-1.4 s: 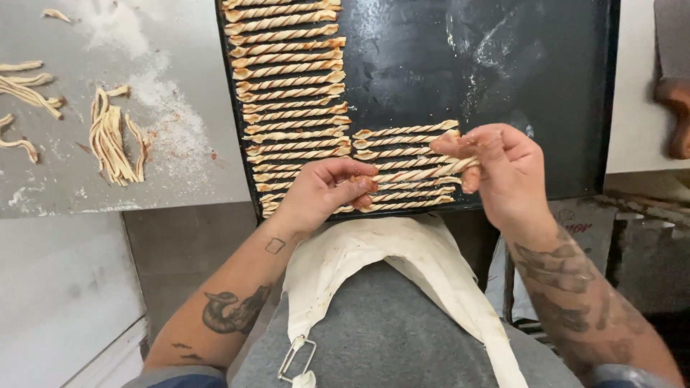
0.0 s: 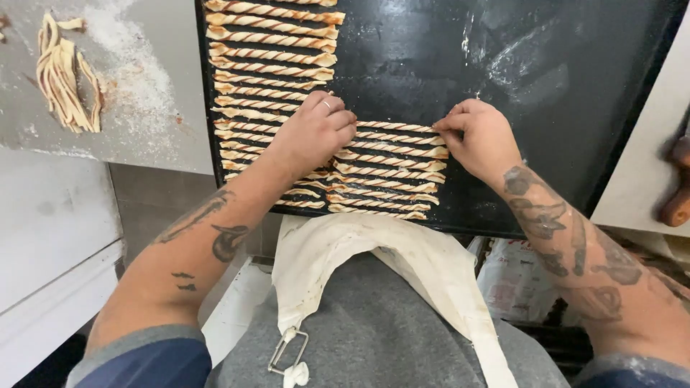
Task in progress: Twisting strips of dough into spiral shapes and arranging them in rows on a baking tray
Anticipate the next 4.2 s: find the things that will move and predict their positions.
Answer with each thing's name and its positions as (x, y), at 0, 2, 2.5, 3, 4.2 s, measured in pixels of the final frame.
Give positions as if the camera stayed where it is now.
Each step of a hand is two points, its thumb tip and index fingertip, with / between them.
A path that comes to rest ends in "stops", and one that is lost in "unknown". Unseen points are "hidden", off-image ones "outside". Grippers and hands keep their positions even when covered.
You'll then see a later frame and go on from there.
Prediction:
right hand: (443, 132)/(440, 128) (396, 197)/(405, 192) (374, 214)/(379, 206) (378, 213)/(376, 204) (488, 205)/(473, 192)

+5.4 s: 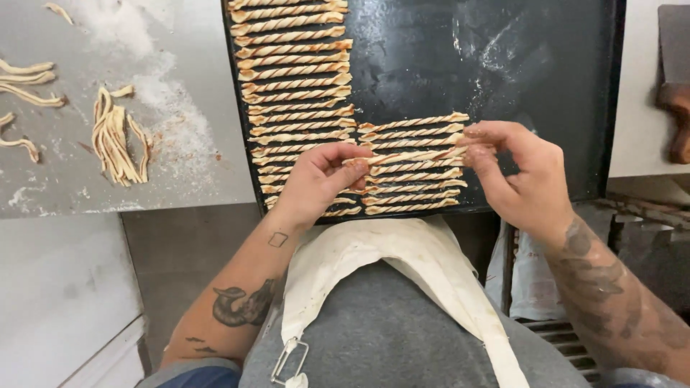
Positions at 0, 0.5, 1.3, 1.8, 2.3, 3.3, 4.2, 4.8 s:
twisted dough strip: (410, 157) (412, 161) (410, 150) (424, 113) (415, 109) (410, 117) stops
twisted dough strip: hidden hidden hidden hidden hidden hidden (109, 157) (209, 208)
left hand: (365, 166)/(372, 155) (370, 181)/(380, 197) (358, 158)/(363, 149) (374, 125)/(380, 114) (366, 113)/(375, 114) (355, 135)/(380, 116) (142, 167)/(141, 166) (210, 206)/(220, 192)
right hand: (475, 145)/(471, 130) (458, 144)/(443, 126) (473, 154)/(464, 143) (469, 95)/(464, 101) (455, 109)/(451, 106) (470, 104)/(464, 96) (406, 163)/(404, 153) (287, 185)/(279, 177)

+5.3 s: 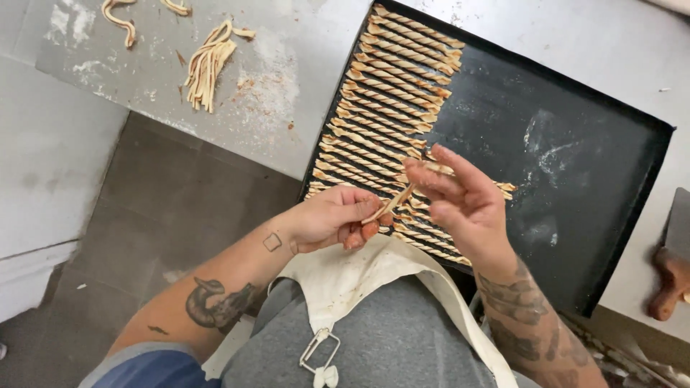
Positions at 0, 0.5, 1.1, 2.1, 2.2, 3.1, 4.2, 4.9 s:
twisted dough strip: (395, 200) (430, 194) (493, 204) (466, 164) stops
bunch of dough strips: (208, 68) (208, 68) (208, 68) (208, 68) (208, 68) (208, 68) (229, 94) (265, 81)
left hand: (378, 203)/(383, 220) (403, 204)/(394, 192) (453, 195)/(453, 200) (435, 144)/(439, 151) (430, 143)/(434, 152) (378, 149)/(407, 139) (238, 79)/(239, 72) (229, 87)/(230, 78)
right hand: (427, 211)/(436, 149) (468, 206)/(476, 191) (566, 217)/(537, 196) (495, 176)/(495, 174) (499, 175)/(495, 173) (535, 181)/(536, 171) (437, 225)/(440, 219) (425, 222)/(424, 215)

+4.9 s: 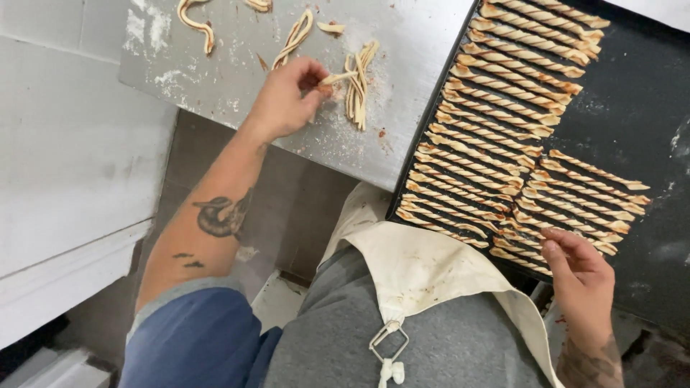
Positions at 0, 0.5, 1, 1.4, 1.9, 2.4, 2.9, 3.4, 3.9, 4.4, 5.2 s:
pale twisted dough strip: (337, 78) (468, 151) (597, 255) (639, 275) (640, 255) (619, 247) (608, 165) (593, 155) (602, 160) (602, 153) (602, 153)
twisted dough strip: hidden (337, 92) (337, 92) (337, 92) (337, 92) (337, 92) (337, 92) (337, 92) hidden hidden (447, 153)
left hand: (326, 93)/(327, 82) (484, 158)/(483, 133) (550, 240)/(558, 239) (607, 275)/(602, 298) (609, 261)/(608, 241) (590, 232)/(586, 228) (583, 159)/(591, 154) (547, 128)/(552, 134) (563, 131)/(561, 138) (360, 71)/(349, 76) (473, 165)/(467, 131)
right hand: (550, 244)/(547, 234) (471, 193)/(503, 146) (668, 263)/(671, 238) (659, 265)/outside (679, 265)/(688, 254) (651, 261)/(655, 256) (637, 180)/(635, 174) (625, 168)/(623, 166) (632, 167)/(635, 159) (680, 214)/(678, 208) (461, 192)/(482, 165)

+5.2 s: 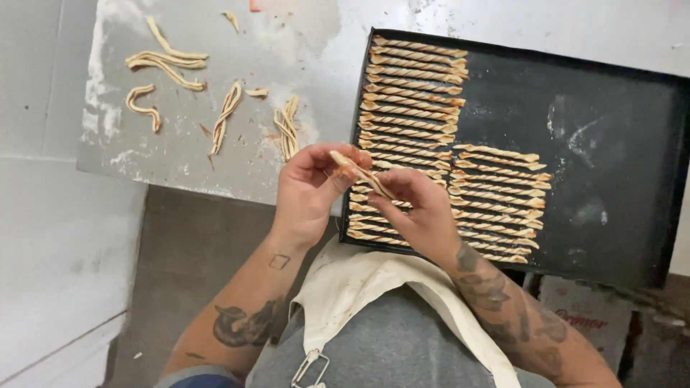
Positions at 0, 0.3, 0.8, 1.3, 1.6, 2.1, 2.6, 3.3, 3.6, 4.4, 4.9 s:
twisted dough strip: (362, 175) (407, 217) (491, 232) (522, 215) (526, 225) (520, 162) (490, 142) stops
left hand: (361, 173)/(352, 149) (397, 202)/(414, 215) (486, 241)/(492, 254) (503, 224)/(504, 204) (499, 216)/(500, 213) (496, 167)/(495, 159) (457, 133)/(462, 140) (458, 133)/(460, 137) (397, 157)/(423, 129) (267, 136)/(264, 132) (264, 122)/(272, 113)
right hand: (372, 200)/(381, 175) (454, 207)/(439, 206) (530, 227)/(555, 200) (571, 218)/(566, 205) (576, 213)/(571, 241) (553, 159)/(556, 150) (520, 145)/(518, 144) (526, 148)/(521, 145) (558, 157)/(557, 146) (491, 213)/(493, 208) (470, 230)/(471, 225)

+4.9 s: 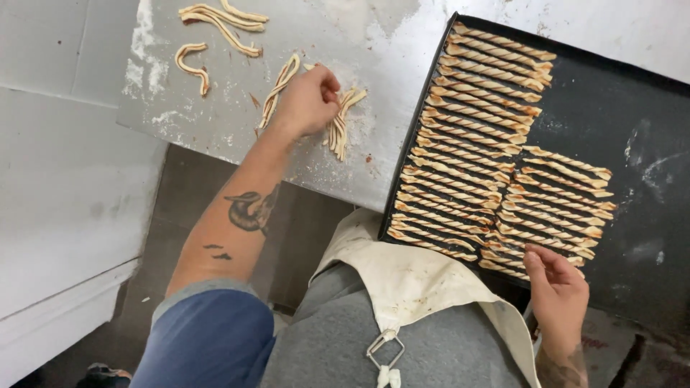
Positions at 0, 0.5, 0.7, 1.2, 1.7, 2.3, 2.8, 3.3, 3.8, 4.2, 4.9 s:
thin dough strip: hidden (331, 116) (306, 117) (283, 96) stops
layered dough strip: (343, 119) (343, 119) (343, 119) (362, 110) (408, 121) (598, 249) (649, 268) (655, 243) (629, 232) (641, 238) (605, 158)
left hand: (328, 103)/(337, 94) (335, 121)/(331, 117) (306, 107)/(302, 99) (358, 123)/(354, 111) (410, 118)/(405, 88) (532, 237)/(541, 240) (587, 264)/(589, 280) (593, 244)/(589, 218) (584, 228)/(581, 208) (572, 225)/(569, 237) (566, 152)/(574, 143)
right hand: (531, 254)/(530, 248) (511, 247)/(511, 240) (511, 248)/(511, 239) (511, 251)/(509, 241) (487, 223)/(485, 205) (624, 255)/(628, 232) (683, 279)/outside (687, 251)/outside (641, 253)/(651, 242) outside/(681, 216) (619, 170)/(624, 159)

